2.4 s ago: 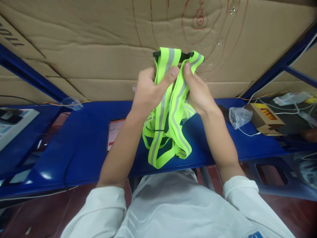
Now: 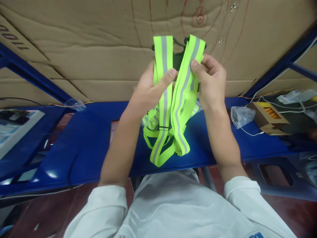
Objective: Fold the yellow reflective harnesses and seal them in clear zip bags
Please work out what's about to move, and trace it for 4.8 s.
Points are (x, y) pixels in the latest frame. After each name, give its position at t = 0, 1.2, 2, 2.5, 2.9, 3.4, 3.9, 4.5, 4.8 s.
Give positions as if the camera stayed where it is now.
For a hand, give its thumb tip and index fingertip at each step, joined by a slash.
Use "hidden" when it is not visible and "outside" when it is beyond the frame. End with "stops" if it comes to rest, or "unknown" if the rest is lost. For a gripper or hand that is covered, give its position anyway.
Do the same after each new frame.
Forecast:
yellow reflective harness: (173, 99) (173, 106) (169, 107) (175, 103) (179, 98) (177, 102) (173, 104) (173, 102) (175, 97)
left hand: (180, 67)/(177, 65) (188, 95)/(184, 90) (186, 98)/(181, 90) (191, 109)/(189, 102) (194, 107)/(194, 102) (195, 105)/(190, 103) (185, 115)/(183, 112) (185, 113)/(183, 109) (183, 112)/(183, 109)
right hand: (189, 59)/(190, 61) (185, 67)/(186, 78) (181, 74)/(177, 73) (175, 82)/(176, 84) (182, 61)/(191, 85) (181, 71)/(180, 74) (169, 106)/(165, 78) (176, 87)/(178, 99) (181, 69)/(182, 85)

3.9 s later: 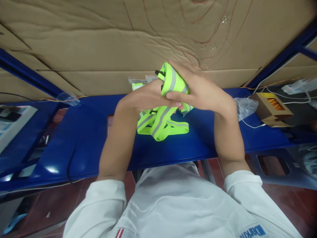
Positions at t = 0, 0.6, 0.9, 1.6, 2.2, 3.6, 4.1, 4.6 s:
yellow reflective harness: (169, 96) (170, 94) (172, 89) (172, 89) (182, 81) (183, 73) (187, 70) (178, 77)
left hand: (183, 108)/(181, 105) (183, 106)/(181, 102) (181, 105)/(181, 101) (184, 100)/(187, 95) (187, 109)/(192, 98) (192, 106)/(192, 94) (193, 99)/(190, 86) (189, 98)/(184, 88)
right hand: (166, 98)/(160, 66) (172, 76)/(175, 91) (177, 54)/(180, 74) (163, 83)/(167, 66) (181, 67)/(185, 68) (173, 68)/(178, 54) (186, 48)/(187, 66) (181, 51)/(180, 61)

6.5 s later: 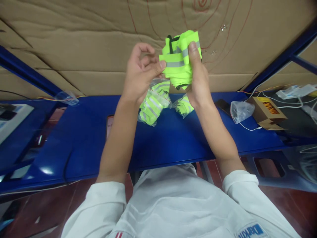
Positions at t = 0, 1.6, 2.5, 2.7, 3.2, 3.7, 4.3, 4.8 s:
yellow reflective harness: (182, 59) (181, 57) (151, 35) (159, 43) (187, 103) (180, 92) (177, 79) (169, 65)
clear zip bag: (241, 111) (241, 111) (241, 111) (236, 112) (181, 79) (182, 73) (179, 54) (166, 27)
left hand: (166, 63)/(154, 55) (183, 59)/(178, 54) (147, 35)/(153, 33) (157, 46)/(162, 41) (186, 107)/(191, 89) (182, 96)/(183, 78) (183, 81)/(173, 66) (174, 66)/(158, 49)
right hand: (186, 42)/(172, 45) (176, 60)/(173, 50) (220, 83)/(219, 82) (236, 110)/(242, 109) (189, 80)/(185, 79) (189, 78)/(182, 75) (187, 71)/(177, 67) (183, 72)/(176, 59)

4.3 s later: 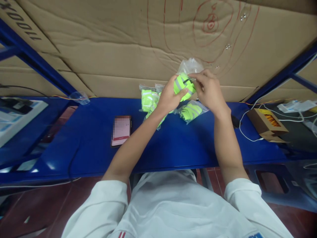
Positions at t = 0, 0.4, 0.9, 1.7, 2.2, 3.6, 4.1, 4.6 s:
yellow reflective harness: (184, 87) (178, 75) (177, 68) (182, 68) (181, 69) (173, 60) (173, 60) (176, 62)
clear zip bag: (191, 69) (189, 47) hidden hidden hidden (185, 34) (183, 38) (190, 39)
left hand: (189, 90)/(181, 76) (184, 76)/(169, 61) (185, 72)/(168, 52) (184, 74)/(176, 50) (186, 81)/(183, 50) (175, 64)/(164, 53) (170, 61)/(167, 54) (160, 61)/(173, 56)
right hand: (194, 81)/(185, 77) (191, 82)/(186, 71) (192, 73)/(188, 68) (200, 69)/(198, 60) (189, 76)/(191, 61) (185, 80)/(184, 75) (178, 86)/(180, 62) (177, 88)/(180, 66)

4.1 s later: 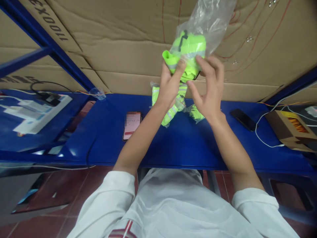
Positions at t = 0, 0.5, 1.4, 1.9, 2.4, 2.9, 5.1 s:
yellow reflective harness: (187, 56) (190, 57) (193, 60) (194, 71) (199, 64) (205, 61) (193, 61)
clear zip bag: (208, 25) (210, 27) (195, 32) (191, 47) (193, 29) (202, 30) (195, 65)
left hand: (184, 56)/(181, 50) (173, 57)/(187, 52) (191, 59)/(178, 54) (186, 67)/(187, 61) unknown
right hand: (190, 83)/(194, 57) (189, 85)/(194, 62) (191, 86)/(200, 62) unknown

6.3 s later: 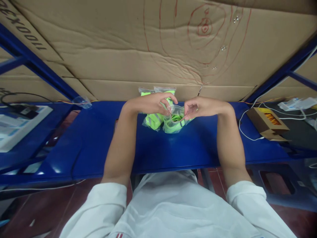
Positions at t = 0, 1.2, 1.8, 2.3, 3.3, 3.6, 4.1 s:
yellow reflective harness: (174, 123) (167, 140) (167, 139) (167, 143) stops
clear zip bag: (174, 120) (167, 137) (167, 137) (167, 141) stops
left hand: (173, 115)/(176, 106) (160, 123)/(157, 122) (159, 130)/(161, 130) (158, 128)/(160, 129) (160, 129)/(160, 132) (161, 130)/(162, 133) (161, 132)/(163, 133)
right hand: (185, 121)/(188, 117) (176, 124)/(175, 122) (174, 127)/(175, 130) (174, 126)/(177, 130) (172, 128)/(174, 131) (172, 129)/(173, 131) (169, 131)/(171, 133)

